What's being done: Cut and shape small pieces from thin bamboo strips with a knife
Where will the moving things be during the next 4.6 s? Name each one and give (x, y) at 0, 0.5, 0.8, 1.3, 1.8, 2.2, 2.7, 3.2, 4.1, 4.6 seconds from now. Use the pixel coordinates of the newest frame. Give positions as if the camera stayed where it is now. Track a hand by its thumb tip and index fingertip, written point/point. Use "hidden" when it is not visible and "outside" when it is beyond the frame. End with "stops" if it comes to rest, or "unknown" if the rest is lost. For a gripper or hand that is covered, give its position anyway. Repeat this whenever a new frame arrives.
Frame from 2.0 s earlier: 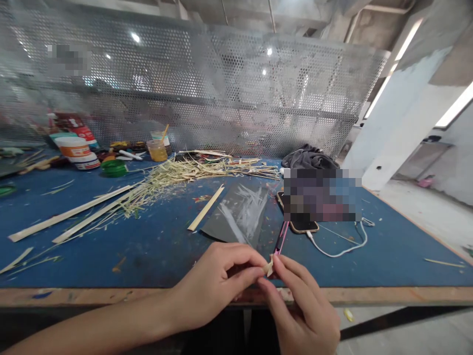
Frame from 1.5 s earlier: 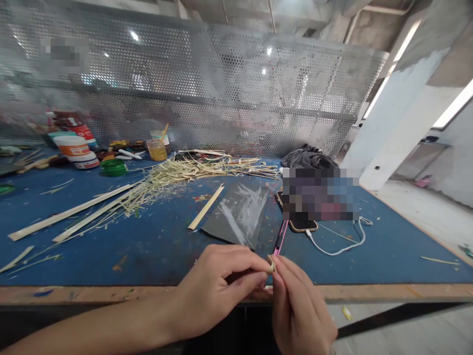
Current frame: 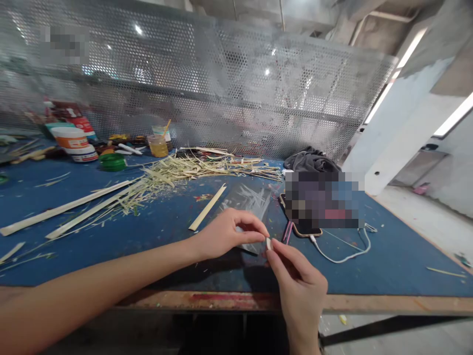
small pointed bamboo piece: (268, 243) (265, 247) (262, 248) (267, 247) (264, 248) (265, 247) (268, 254) (269, 257) (288, 252) (274, 254)
left hand: (266, 239)/(267, 241) (264, 241)/(263, 246) (262, 243)/(261, 249) (266, 245)/(265, 251) (265, 246)/(261, 251) (264, 248)/(262, 252) (265, 255)/(264, 259) (266, 257)/(265, 261) (261, 235)/(258, 242) (190, 164)/(194, 169)
right hand: (269, 253)/(268, 244) (265, 255)/(265, 247) (263, 256)/(263, 251) (267, 258)/(269, 251) (266, 257)/(265, 251) (266, 257)/(263, 252) (266, 259)/(266, 248) (264, 259)/(269, 255) (286, 256)/(297, 256) (280, 259)/(282, 262)

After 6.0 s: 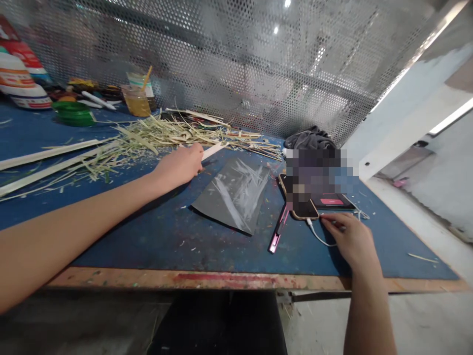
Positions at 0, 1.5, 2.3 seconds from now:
pink craft knife: (279, 228) (279, 228) (272, 249)
flat bamboo strip: hidden (239, 207) (205, 208)
right hand: (324, 216)/(320, 218) (266, 237)/(263, 229) (290, 247)/(275, 239)

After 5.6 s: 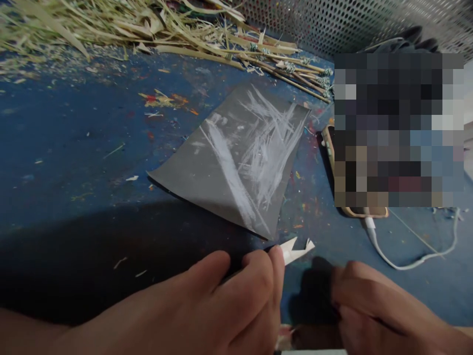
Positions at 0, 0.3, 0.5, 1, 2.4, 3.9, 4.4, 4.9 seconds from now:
pink craft knife: hidden (424, 306) (308, 225) stops
flat bamboo strip: hidden (237, 268) (222, 268) (184, 219) hidden hidden outside (21, 33)

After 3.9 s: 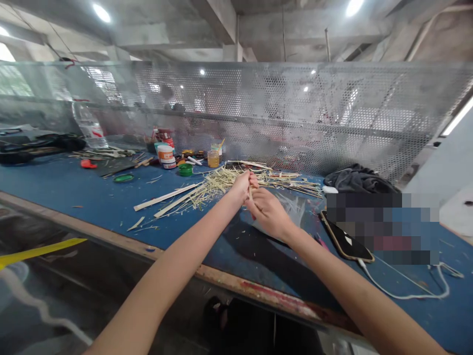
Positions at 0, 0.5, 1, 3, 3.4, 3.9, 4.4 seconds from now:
pink craft knife: (325, 248) (325, 248) (325, 248) (325, 248) (325, 248) (346, 231) (370, 241)
flat bamboo strip: (250, 191) (217, 183) (222, 188) (271, 209) (274, 211) (284, 214) (297, 249)
left hand: (247, 164)/(250, 166) (213, 159)/(218, 160) (225, 164)/(230, 166) (296, 215)/(295, 214) (294, 215)/(296, 214) (292, 219)/(291, 221) (298, 252)/(302, 257)

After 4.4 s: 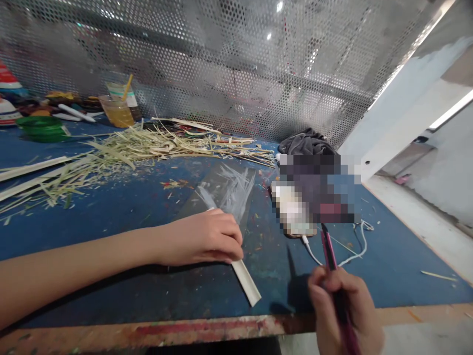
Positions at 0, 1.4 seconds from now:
pink craft knife: (336, 286) (355, 308)
left hand: (233, 261)/(238, 264) (230, 251)/(231, 259)
right hand: (315, 286)/(320, 286) (325, 274)/(333, 280)

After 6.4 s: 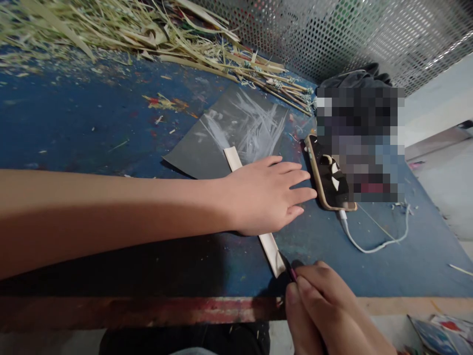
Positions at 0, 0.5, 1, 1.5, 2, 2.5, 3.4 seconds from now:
pink craft knife: (294, 276) (335, 307) outside (317, 304) (350, 287) (383, 270) (288, 269)
left hand: (303, 211)/(315, 196) (302, 209)/(315, 196) (298, 231)/(320, 217) (299, 230)/(319, 215) (298, 234)/(320, 217) (297, 232)/(319, 218) (290, 199)/(291, 194)

